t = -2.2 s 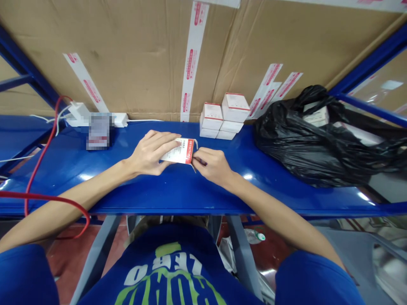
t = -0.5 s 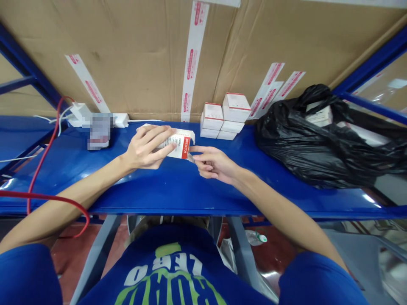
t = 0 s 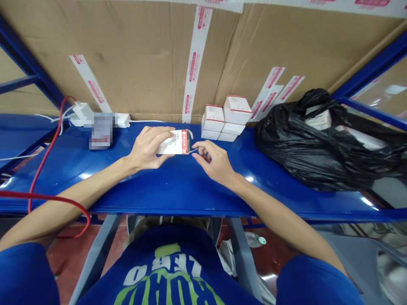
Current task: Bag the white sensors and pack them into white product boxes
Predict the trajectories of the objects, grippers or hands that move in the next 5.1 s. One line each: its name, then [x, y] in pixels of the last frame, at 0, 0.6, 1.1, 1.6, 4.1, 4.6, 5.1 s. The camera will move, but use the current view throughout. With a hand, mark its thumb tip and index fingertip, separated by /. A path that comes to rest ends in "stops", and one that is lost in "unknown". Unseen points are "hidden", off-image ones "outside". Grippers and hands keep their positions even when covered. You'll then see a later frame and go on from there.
white product box with red trim: [172, 142] [176, 147] [175, 150] [179, 159] [215, 108] stops
left hand: [173, 154]/[175, 136] [179, 161]/[180, 139] [176, 157]/[176, 136] [174, 156]/[178, 139] [167, 148]/[169, 141] [168, 148]/[170, 141] [168, 150]/[174, 145]
right hand: [193, 155]/[191, 150] [192, 153]/[187, 144] [187, 161]/[182, 149] [188, 159]/[182, 144] unknown

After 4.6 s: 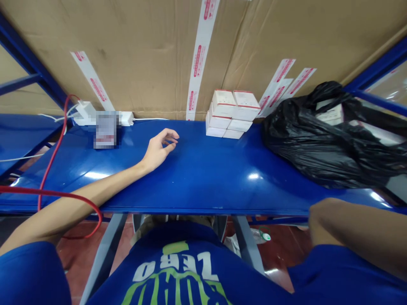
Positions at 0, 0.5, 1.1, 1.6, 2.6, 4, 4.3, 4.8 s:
white product box with red trim: [223, 103] [223, 103] [223, 103] [223, 101] [221, 101] [181, 151] [183, 153] [178, 142]
left hand: [174, 146]/[176, 139] [173, 148]/[180, 142] [169, 145]/[181, 145] [173, 143]/[182, 144] [173, 143]/[181, 144] [182, 159]/[181, 143] [183, 161]/[183, 145] [179, 149]/[177, 134]

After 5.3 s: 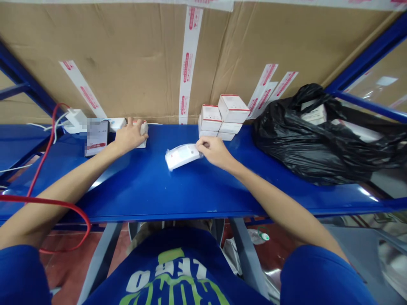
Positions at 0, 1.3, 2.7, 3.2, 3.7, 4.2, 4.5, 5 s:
white sensor: [182, 155] [175, 158] [170, 153] [173, 161] [181, 155] [175, 164] stops
clear plastic bag: [183, 156] [179, 158] [173, 153] [176, 161] [182, 155] [178, 164] stops
left hand: [147, 132]/[143, 125] [177, 168]/[178, 146] [171, 163]/[174, 145] [176, 170]/[182, 152] [170, 166]/[173, 149] [180, 172]/[183, 156] [180, 171]/[181, 155] [180, 171]/[181, 153]
right hand: [197, 147]/[199, 151] [185, 160]/[181, 149] [185, 160]/[185, 162] [187, 165]/[189, 171] [201, 158]/[202, 163] [189, 168]/[192, 173] [188, 168]/[188, 173] [182, 160]/[186, 163]

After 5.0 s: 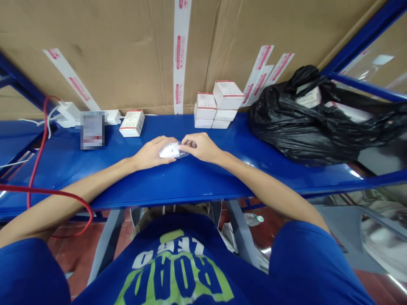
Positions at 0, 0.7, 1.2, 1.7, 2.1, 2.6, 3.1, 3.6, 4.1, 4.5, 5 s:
white sensor: [169, 151] [169, 151] [171, 153] [173, 151] [177, 141] [180, 138] [181, 121] [187, 115] stops
clear plastic bag: [173, 151] [173, 151] [173, 153] [167, 152] [159, 144] [160, 139] [161, 134] [161, 135] [168, 138] [175, 150] [171, 142]
left hand: [177, 158]/[177, 142] [177, 159]/[178, 144] [175, 161]/[179, 143] [159, 163]/[174, 140] [154, 148]/[162, 132] [152, 139]/[157, 131] [153, 140]/[156, 128] [152, 142]/[155, 129] [159, 145]/[165, 127] [171, 157]/[177, 133] [164, 138]/[160, 139]
right hand: [178, 148]/[182, 151] [181, 150]/[183, 155] [182, 157]/[192, 160] [192, 157]/[197, 159] [187, 139]/[182, 131] [182, 150]/[173, 140] [182, 129]/[173, 124] [185, 122]/[180, 116] [173, 121]/[171, 128] [179, 142]/[181, 146] [183, 139]/[187, 135]

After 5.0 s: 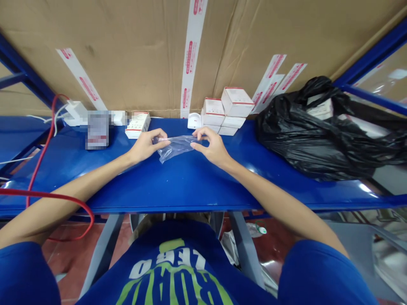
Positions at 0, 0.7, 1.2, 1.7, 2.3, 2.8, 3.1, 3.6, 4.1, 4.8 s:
clear plastic bag: [177, 147] [179, 146] [176, 141] [176, 138] [179, 145] [178, 148] [176, 148] [177, 143] [179, 142] [181, 145]
left hand: [170, 143]/[166, 143] [171, 139]/[165, 144] [163, 127]/[160, 138] unknown
right hand: [189, 145]/[194, 141] [190, 140]/[192, 143] [194, 134]/[198, 144] [193, 133]/[199, 142] [188, 142]/[188, 141] [189, 144]/[200, 146] [185, 146]/[187, 144] [189, 138]/[194, 146] [194, 133]/[197, 141] [199, 129]/[193, 144]

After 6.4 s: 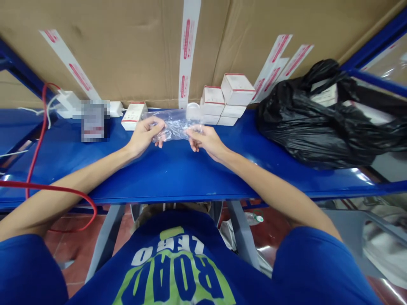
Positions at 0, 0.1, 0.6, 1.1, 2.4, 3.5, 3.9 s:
clear plastic bag: [176, 125] [177, 124] [180, 120] [176, 119] [174, 140] [164, 133] [162, 122]
left hand: [167, 125]/[162, 130] [165, 124]/[160, 128] [171, 131]/[160, 137] [164, 129]/[152, 137] [173, 149]/[174, 136] [171, 143]/[173, 131] [171, 130]/[170, 121]
right hand: [181, 130]/[185, 134] [184, 131]/[187, 137] [188, 125]/[191, 133] [190, 126]/[194, 131] [192, 131]/[190, 129] [186, 140]/[184, 141] [187, 140]/[184, 141]

